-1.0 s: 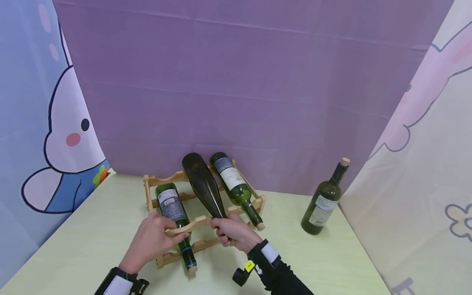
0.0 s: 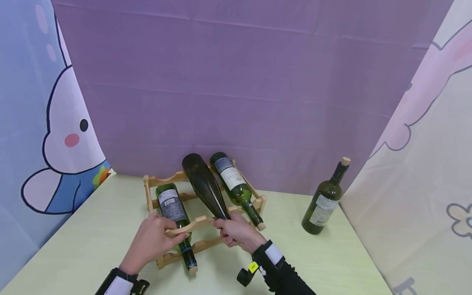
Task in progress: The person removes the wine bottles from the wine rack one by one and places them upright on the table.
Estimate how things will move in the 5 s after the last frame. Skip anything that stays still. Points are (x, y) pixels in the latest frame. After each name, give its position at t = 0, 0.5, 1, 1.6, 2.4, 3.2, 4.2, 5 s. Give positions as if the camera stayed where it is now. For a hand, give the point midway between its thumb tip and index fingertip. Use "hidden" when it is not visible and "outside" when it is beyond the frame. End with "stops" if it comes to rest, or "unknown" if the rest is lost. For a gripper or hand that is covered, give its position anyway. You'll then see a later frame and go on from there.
dark olive tapered wine bottle: (207, 191) (207, 188) (210, 186) (218, 183) (229, 183) (238, 187) (232, 202) (225, 221)
left hand: (184, 233) (184, 232) (184, 231) (184, 231) (183, 232) (187, 216) (201, 204) (222, 215)
right hand: (212, 221) (218, 222) (225, 221) (236, 219) (252, 221) (268, 223) (275, 233) (274, 246)

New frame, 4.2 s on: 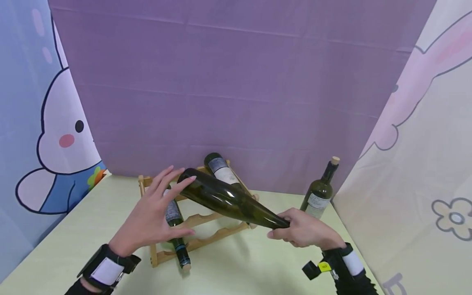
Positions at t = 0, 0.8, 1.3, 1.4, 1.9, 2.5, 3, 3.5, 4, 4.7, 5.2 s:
dark olive tapered wine bottle: (225, 200) (217, 218) (215, 223) (215, 224) (211, 221) (212, 215) (216, 213) (225, 221) (227, 223) (233, 229) (236, 231)
left hand: (194, 202) (215, 212) (212, 217) (211, 218) (204, 217) (202, 212) (208, 216) (220, 229) (228, 229) (234, 233) (237, 234)
right hand: (266, 230) (265, 242) (263, 246) (263, 245) (263, 211) (290, 186) (288, 185) (282, 178) (261, 176) (225, 181) (235, 196)

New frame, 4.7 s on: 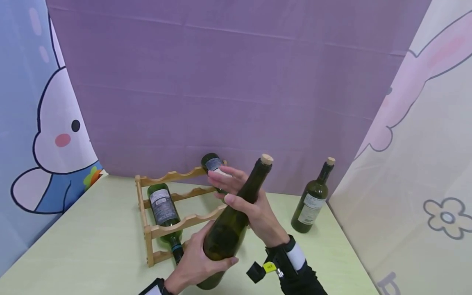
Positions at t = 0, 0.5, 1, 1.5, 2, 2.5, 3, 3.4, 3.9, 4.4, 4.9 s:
dark olive tapered wine bottle: (229, 229) (232, 230) (236, 230) (240, 232) (247, 236) (256, 237) (265, 239) (272, 239) (284, 237) (297, 231) (308, 226)
left hand: (230, 232) (234, 233) (235, 236) (229, 232) (215, 224) (199, 214) (187, 213) (182, 217) (179, 228) stops
right hand: (221, 180) (231, 195) (237, 195) (240, 197) (247, 202) (256, 203) (264, 206) (271, 206) (284, 204) (296, 198) (307, 192)

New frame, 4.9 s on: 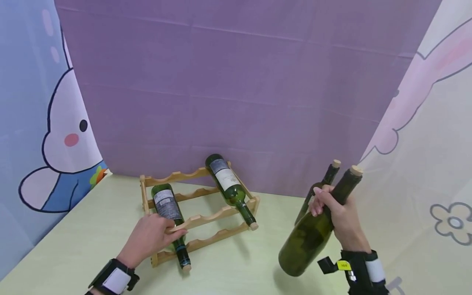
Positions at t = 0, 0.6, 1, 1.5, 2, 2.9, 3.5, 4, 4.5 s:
dark olive tapered wine bottle: (313, 229) (326, 228) (331, 225) (333, 222) (331, 222) stops
right hand: (313, 194) (324, 193) (328, 190) (329, 186) (326, 186) (323, 190) (323, 192) (323, 190) (327, 187)

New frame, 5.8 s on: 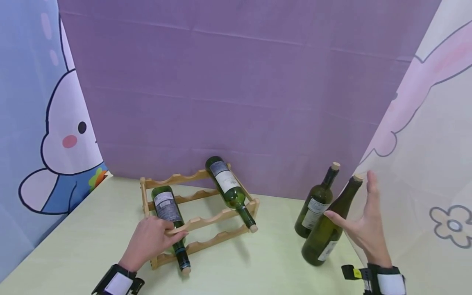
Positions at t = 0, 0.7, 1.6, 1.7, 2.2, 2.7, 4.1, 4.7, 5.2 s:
right hand: (341, 192) (319, 194) (288, 200) (284, 200) (270, 201) (257, 202) (239, 212) (235, 209) (234, 207)

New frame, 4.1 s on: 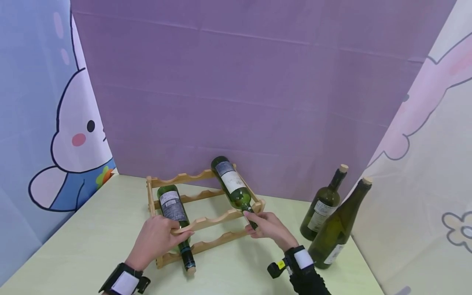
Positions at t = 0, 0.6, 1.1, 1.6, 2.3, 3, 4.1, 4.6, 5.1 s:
green wine bottle with white and blue label: (233, 183) (233, 183) (233, 183) (234, 183) (234, 182) (238, 182) (240, 180) (241, 186) (242, 190)
left hand: (185, 232) (185, 232) (185, 232) (186, 232) (186, 232) (186, 232) (186, 232) (186, 232) (190, 223)
right hand: (244, 213) (240, 210) (239, 208) (242, 208) (244, 207) (250, 210) (256, 212) (263, 217) (269, 220)

